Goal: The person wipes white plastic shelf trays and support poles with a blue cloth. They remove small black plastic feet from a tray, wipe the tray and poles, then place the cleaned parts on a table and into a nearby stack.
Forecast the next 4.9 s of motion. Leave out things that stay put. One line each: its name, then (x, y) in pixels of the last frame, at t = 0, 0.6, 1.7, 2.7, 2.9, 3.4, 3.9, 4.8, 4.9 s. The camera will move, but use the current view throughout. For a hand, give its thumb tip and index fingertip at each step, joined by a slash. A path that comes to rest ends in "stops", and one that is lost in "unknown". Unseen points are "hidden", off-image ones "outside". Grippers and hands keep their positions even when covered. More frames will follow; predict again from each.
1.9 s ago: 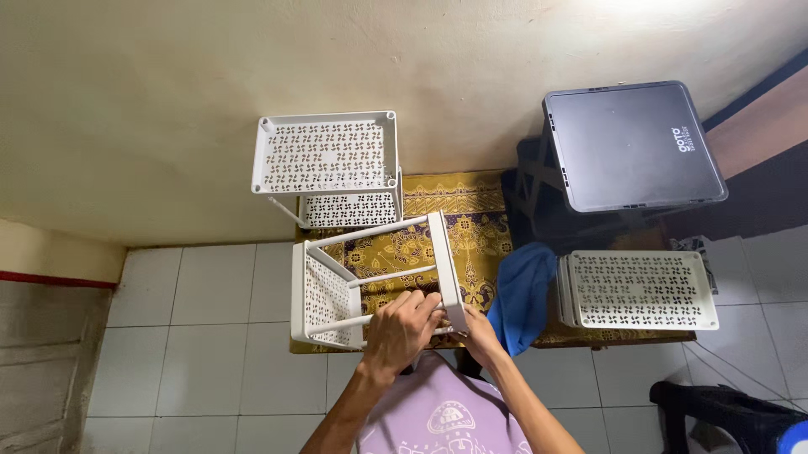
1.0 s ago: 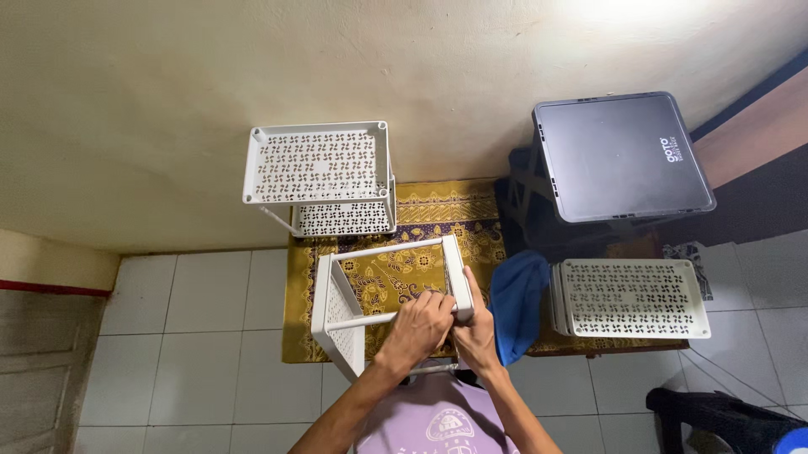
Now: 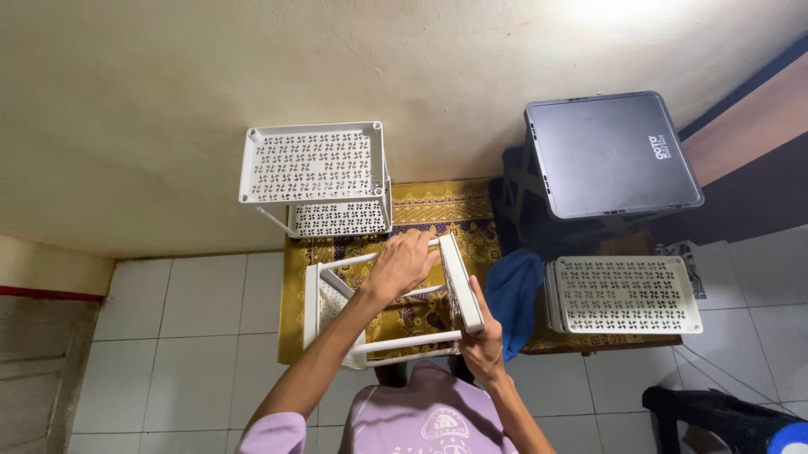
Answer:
white perforated shelf tray: (460, 288) (463, 291) (470, 301) (469, 297) (471, 289) (455, 286) (454, 278) (453, 285) (455, 285)
white tray with support poles: (332, 315) (339, 316) (332, 350) (331, 321) (341, 316) (333, 303) (336, 290) (337, 301) (337, 301)
left hand: (437, 250)/(429, 229) (443, 255)/(434, 242) (315, 269)/(340, 273) (293, 236)/(320, 264) (319, 263)/(336, 286) (351, 302)/(339, 308) (449, 320)/(445, 298) (419, 256)/(416, 239) (425, 250)/(420, 229)
right hand: (458, 316)/(475, 279) (460, 320)/(477, 284) (467, 354)/(479, 301) (485, 312)/(477, 285) (463, 305)/(477, 280) (458, 312)/(456, 299) (449, 313)/(454, 292) (452, 323)/(454, 297) (451, 321)/(453, 300)

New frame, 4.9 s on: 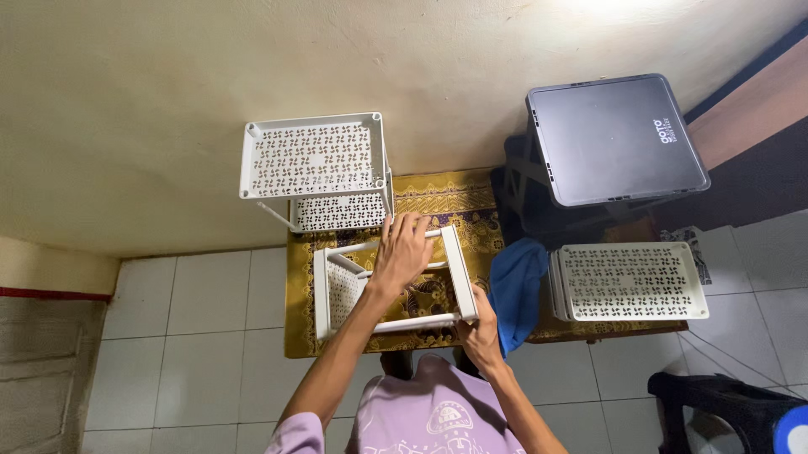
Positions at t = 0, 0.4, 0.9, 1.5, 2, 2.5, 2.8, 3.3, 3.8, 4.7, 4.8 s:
white perforated shelf tray: (458, 275) (466, 276) (505, 271) (508, 276) (516, 280) (524, 281) (495, 289) (465, 338) (451, 318) (440, 322) (443, 327)
white tray with support poles: (341, 293) (339, 294) (323, 297) (341, 287) (336, 294) (338, 287) stops
blue cloth: (518, 290) (518, 290) (518, 290) (518, 290) (518, 290) (518, 290) (518, 290) (518, 290) (518, 290) (487, 302) (482, 300)
left hand: (429, 240)/(423, 219) (446, 244)/(433, 233) (391, 232)/(385, 232) (270, 243)/(280, 252) (260, 266)/(268, 266) (250, 270)/(256, 260) (232, 278)/(233, 250) (412, 359)/(419, 300) (440, 350)/(441, 325) (435, 339)/(431, 316) (437, 343)/(434, 323)
right hand: (455, 311)/(456, 290) (461, 308)/(466, 287) (515, 303)/(522, 292) (552, 311)/(541, 289) (566, 313)/(558, 284) (557, 322)/(556, 315) (519, 330)/(515, 307) (494, 359)/(476, 336) (495, 298)/(490, 273) (506, 320)/(497, 316) (505, 328)/(491, 312)

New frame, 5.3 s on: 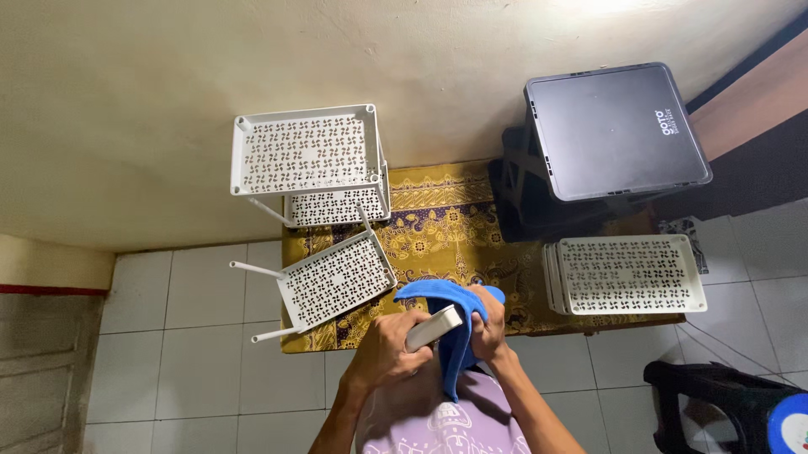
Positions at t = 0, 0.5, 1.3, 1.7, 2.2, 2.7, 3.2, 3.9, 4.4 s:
white perforated shelf tray: (433, 328) (435, 321) (455, 297) (447, 282) (441, 288) (446, 279) (453, 285) (455, 280) (442, 293)
blue cloth: (456, 315) (479, 288) (467, 300) (471, 300) (487, 278) (478, 299) (490, 286) (481, 295) (494, 281)
left hand: (426, 350)/(423, 326) (408, 352)/(405, 325) (434, 310)/(430, 282) (410, 293)/(408, 269) (412, 298)/(408, 272) (427, 290)/(428, 269) (421, 291)/(422, 266) (409, 293)/(409, 265) (400, 307)/(400, 274)
right hand: (474, 315)/(459, 296) (512, 278)/(495, 283) (456, 311)/(458, 280) (454, 304)/(454, 292) (494, 262)/(495, 240) (449, 313)/(446, 275) (455, 282)/(457, 247) (441, 311)/(435, 282) (497, 259)/(501, 232)

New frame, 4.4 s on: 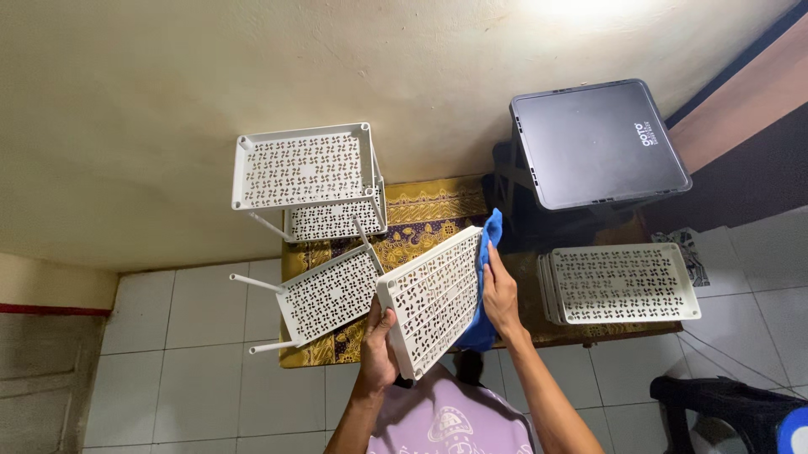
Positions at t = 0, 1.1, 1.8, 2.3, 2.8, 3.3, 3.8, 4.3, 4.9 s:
white perforated shelf tray: (432, 299) (440, 274) (436, 283) (440, 286) (455, 310) (442, 321) (443, 319) (454, 308) (436, 316)
blue cloth: (484, 288) (476, 322) (477, 311) (490, 302) (476, 318) (480, 336) (498, 310) (467, 344) (470, 311)
left hand: (390, 312)/(392, 281) (381, 285)/(390, 271) (391, 296)/(395, 275) (388, 308)/(387, 280) (447, 338)/(439, 324) (422, 332)/(413, 329) (445, 330)/(436, 318) (430, 330)/(406, 290) (446, 321)/(427, 303)
right hand: (487, 267)/(491, 241) (435, 332)/(427, 313) (459, 300)/(454, 279) (512, 261)/(512, 249) (456, 301)/(452, 285) (502, 275)/(489, 282) (484, 285)/(473, 291) (518, 272)/(499, 290) (497, 279)/(478, 275)

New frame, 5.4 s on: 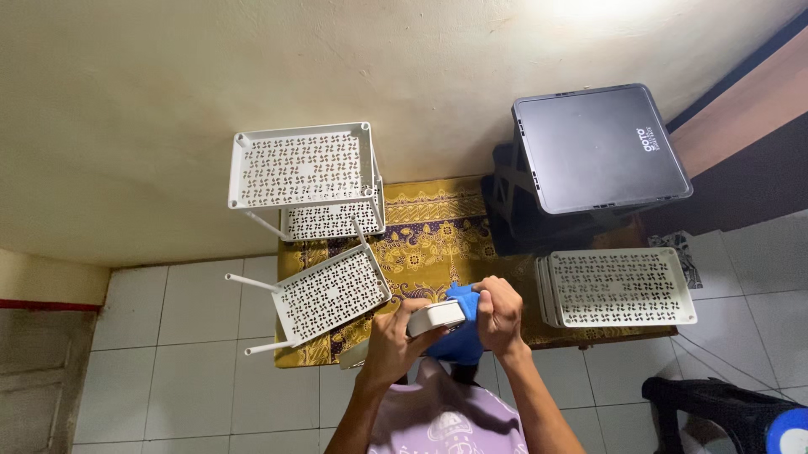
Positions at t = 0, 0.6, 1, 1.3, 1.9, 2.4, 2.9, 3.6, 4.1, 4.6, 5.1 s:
white perforated shelf tray: (429, 324) (432, 316) (432, 316) (436, 318) (444, 323) (467, 315) (442, 304) (449, 308) (467, 310) (460, 309) (460, 310)
blue cloth: (461, 328) (468, 328) (465, 329) (497, 305) (498, 338) (508, 332) (511, 303) (480, 324) (523, 319) (493, 324) (485, 333)
left hand: (447, 330)/(428, 306) (442, 322)/(423, 299) (439, 313)/(422, 293) (463, 327)/(444, 297) (355, 349)/(350, 315) (416, 323)/(397, 300) (394, 307)/(375, 286) (434, 311)/(413, 289) (492, 319)/(467, 294) (446, 315)/(425, 292) (462, 318)/(438, 272)
right hand: (480, 289)/(476, 292) (486, 287)/(480, 288) (486, 285)/(480, 289) (470, 288)/(474, 303) (543, 276)/(519, 297) (551, 264)/(526, 272) (558, 251)/(531, 257) (501, 273)/(501, 290) (490, 287)/(484, 295) (510, 286)/(506, 295) (511, 278)/(498, 299)

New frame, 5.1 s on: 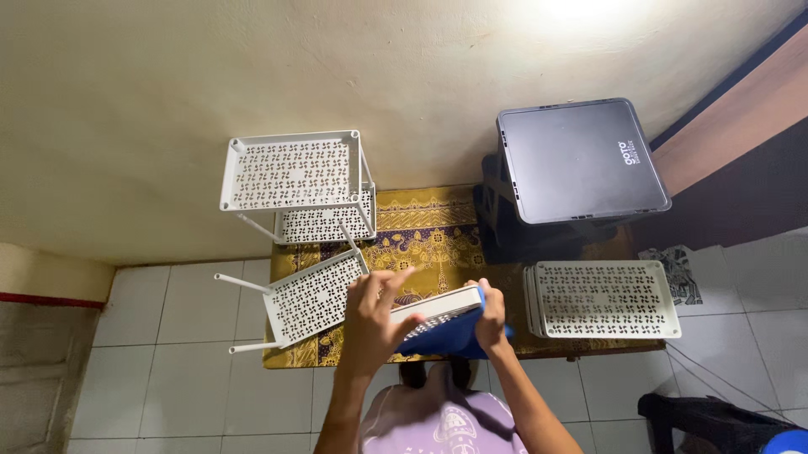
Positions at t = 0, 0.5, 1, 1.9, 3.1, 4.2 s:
white perforated shelf tray: (432, 311) (436, 301) (446, 301) (435, 312) (410, 327) (408, 301)
blue cloth: (454, 335) (452, 337) (467, 326) (463, 328) (510, 309) (469, 326)
left hand: (421, 318)/(404, 272) (410, 315)/(399, 310) (424, 310)/(413, 299) (415, 315)/(398, 301) (438, 327)/(419, 314) (378, 309)/(388, 309)
right hand: (483, 282)/(471, 302) (498, 268)/(472, 285) (508, 258)/(493, 271) (513, 267)/(494, 286) (434, 307)/(435, 303) (474, 308)/(481, 317)

